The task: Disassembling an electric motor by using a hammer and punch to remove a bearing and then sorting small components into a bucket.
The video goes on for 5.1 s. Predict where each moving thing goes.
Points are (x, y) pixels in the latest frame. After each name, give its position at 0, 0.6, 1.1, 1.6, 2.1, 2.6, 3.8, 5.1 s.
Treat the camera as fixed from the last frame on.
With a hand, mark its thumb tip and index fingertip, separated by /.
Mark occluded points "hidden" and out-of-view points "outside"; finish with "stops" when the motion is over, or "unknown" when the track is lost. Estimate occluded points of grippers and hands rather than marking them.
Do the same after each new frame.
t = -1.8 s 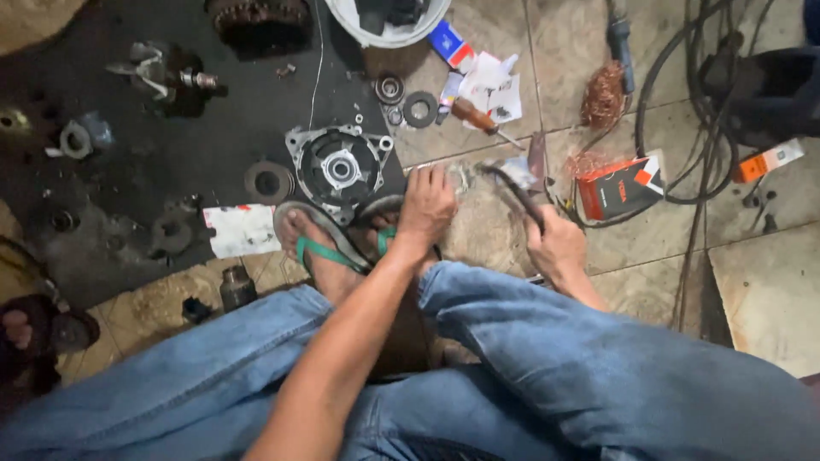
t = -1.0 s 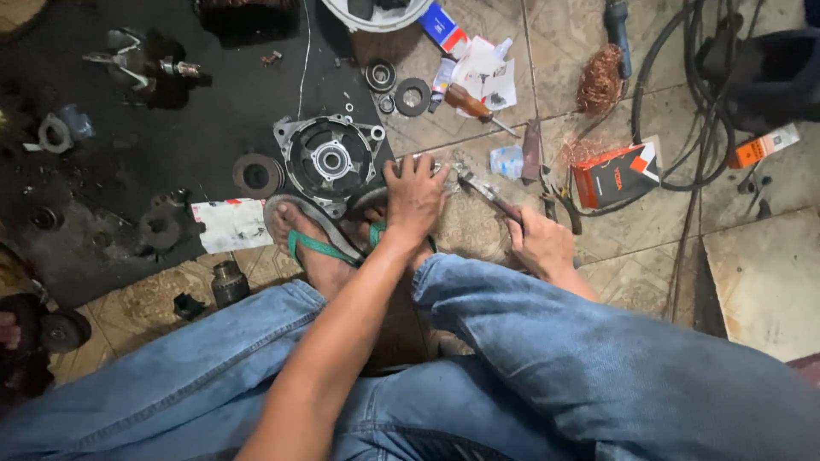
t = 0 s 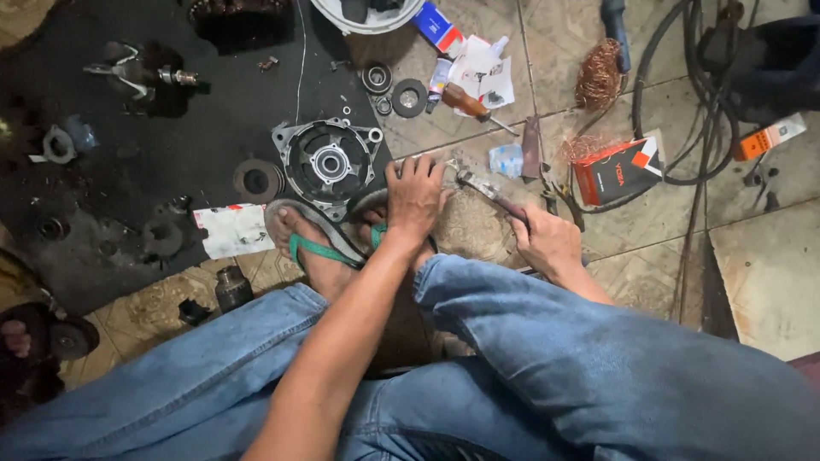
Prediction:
claw hammer with dark handle: (492, 196) (499, 195) (517, 207) (513, 211) (512, 215) (514, 214) (513, 248) (513, 248)
small metal bearing retainer plate: (448, 177) (449, 173) (413, 171) (375, 170) (336, 169) (337, 169) (326, 178) (326, 178)
black ribbed plastic regulator: (357, 9) (357, 9) (357, 9) (357, 9) (357, 9) (357, 9) (357, 9) outside
left hand: (449, 192)/(443, 167) (445, 190)/(437, 169) (443, 158)/(442, 159) (321, 170)/(319, 156) (343, 184)/(317, 159) (339, 187)/(319, 162) (318, 203)/(287, 174) (311, 202)/(294, 183)
right hand: (511, 223)/(529, 224) (518, 225)/(532, 227) (522, 234)/(535, 248) (510, 243)/(535, 257) (505, 244)/(529, 252) (507, 243)/(532, 253) (472, 93)/(473, 88) outside

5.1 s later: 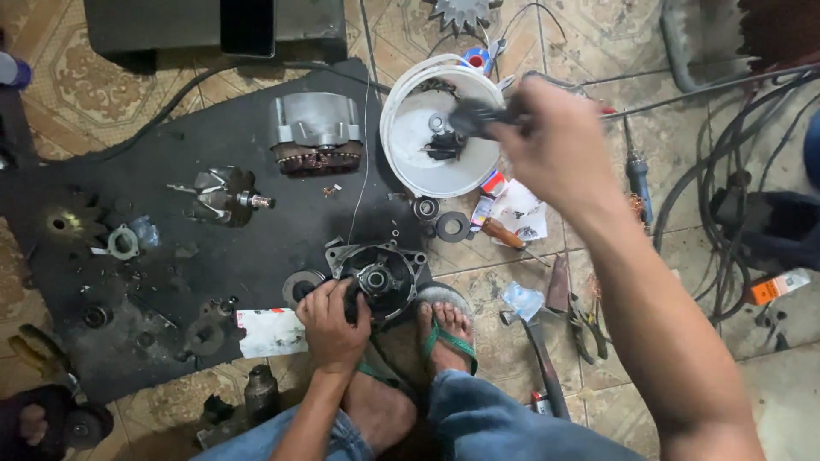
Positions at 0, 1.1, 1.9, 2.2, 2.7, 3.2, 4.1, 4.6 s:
white plastic bucket: (443, 128) (443, 128) (463, 151) (479, 162) (477, 152) (476, 146) (481, 160) (484, 167)
black ribbed plastic regulator: (474, 119) (497, 257) (482, 246) stops
small black brush holder: (443, 146) (443, 146) (443, 146) (446, 194) (477, 158) (500, 238) hidden hidden
left hand: (361, 296)/(349, 279) (427, 102)/(429, 106) (453, 212)/(452, 209) (462, 219)/(461, 211) (450, 228)/(464, 201) (450, 228)/(463, 196) (485, 187)/(489, 190) (483, 171)/(488, 177)
right hand: (500, 129)/(513, 116) (508, 262)/(510, 251) (511, 200)/(509, 189) (459, 172)/(455, 175) (502, 170)/(504, 173) (518, 256)/(525, 254) (498, 236)/(498, 211) (500, 235)/(498, 216)

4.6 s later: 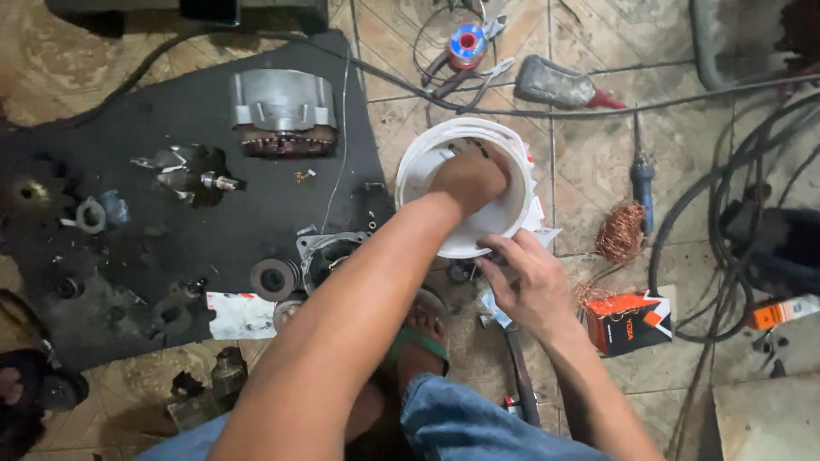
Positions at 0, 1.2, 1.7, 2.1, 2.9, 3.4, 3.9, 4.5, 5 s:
small metal screws: hidden (542, 162) (529, 160) (546, 173) (504, 217) (498, 224) (465, 277) (431, 311) (409, 308)
left hand: (476, 175)/(482, 181) (530, 176)/(541, 154) (515, 174)/(532, 147) (495, 167)/(506, 138) (470, 134)/(467, 139) (470, 152)/(466, 157) (455, 290)/(461, 278) (427, 308)/(431, 304) (409, 275)/(424, 287)
right hand: (478, 261)/(477, 241) (557, 168)/(558, 152) (537, 171)/(546, 154) (562, 186)/(562, 165) (498, 223)/(498, 214) (492, 227)/(493, 219) (468, 286)/(467, 267) (433, 317)/(429, 302) (412, 338)/(401, 325)

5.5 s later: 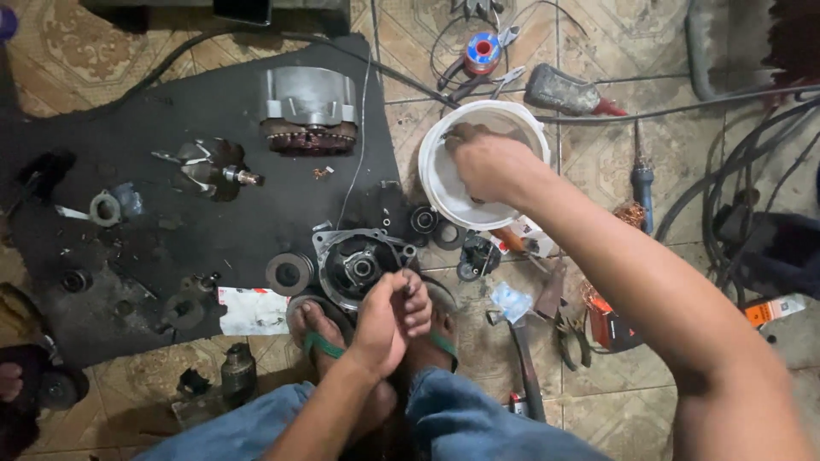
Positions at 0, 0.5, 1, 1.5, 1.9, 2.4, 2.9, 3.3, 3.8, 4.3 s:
white plastic bucket: (483, 165) (483, 165) (483, 165) (483, 165) (483, 165) (483, 165) (483, 165) (504, 170) stops
small metal screws: (409, 287) hidden hidden hidden hidden (422, 270) (429, 267) hidden hidden hidden
left hand: (403, 278)/(405, 291) (388, 326)/(389, 338) (389, 332)/(391, 342) (390, 331)/(392, 343) (390, 284)/(393, 307) (410, 244)/(449, 241) (412, 245)/(467, 226) (468, 187)/(425, 220) (464, 194)/(442, 218) (462, 197)/(441, 221)
right hand: (475, 176)/(471, 164) (469, 173)/(461, 158) (463, 169)/(461, 161) (459, 172)/(461, 169) (471, 176)/(460, 159) (467, 318)/(438, 285) (528, 233)/(520, 193) (529, 242)/(506, 228) (495, 195)/(499, 198) (496, 180)/(500, 183)

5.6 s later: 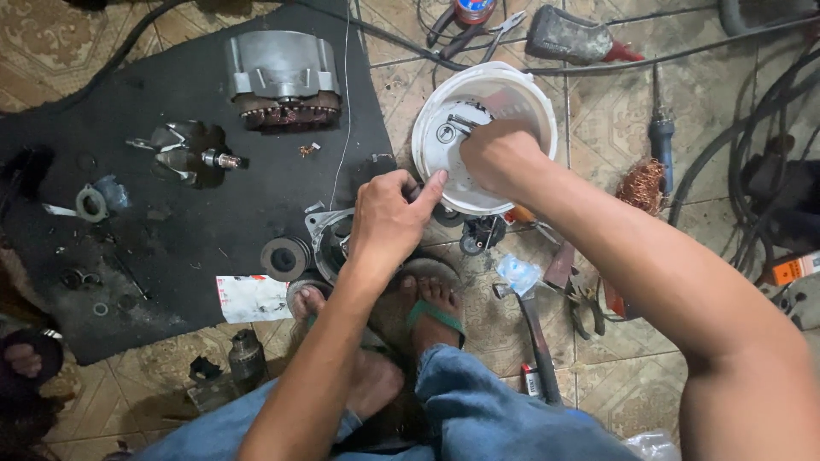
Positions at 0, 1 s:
left hand: (441, 173)/(418, 213) (390, 251)/(386, 280)
right hand: (478, 153)/(487, 163) (459, 165)/(458, 166)

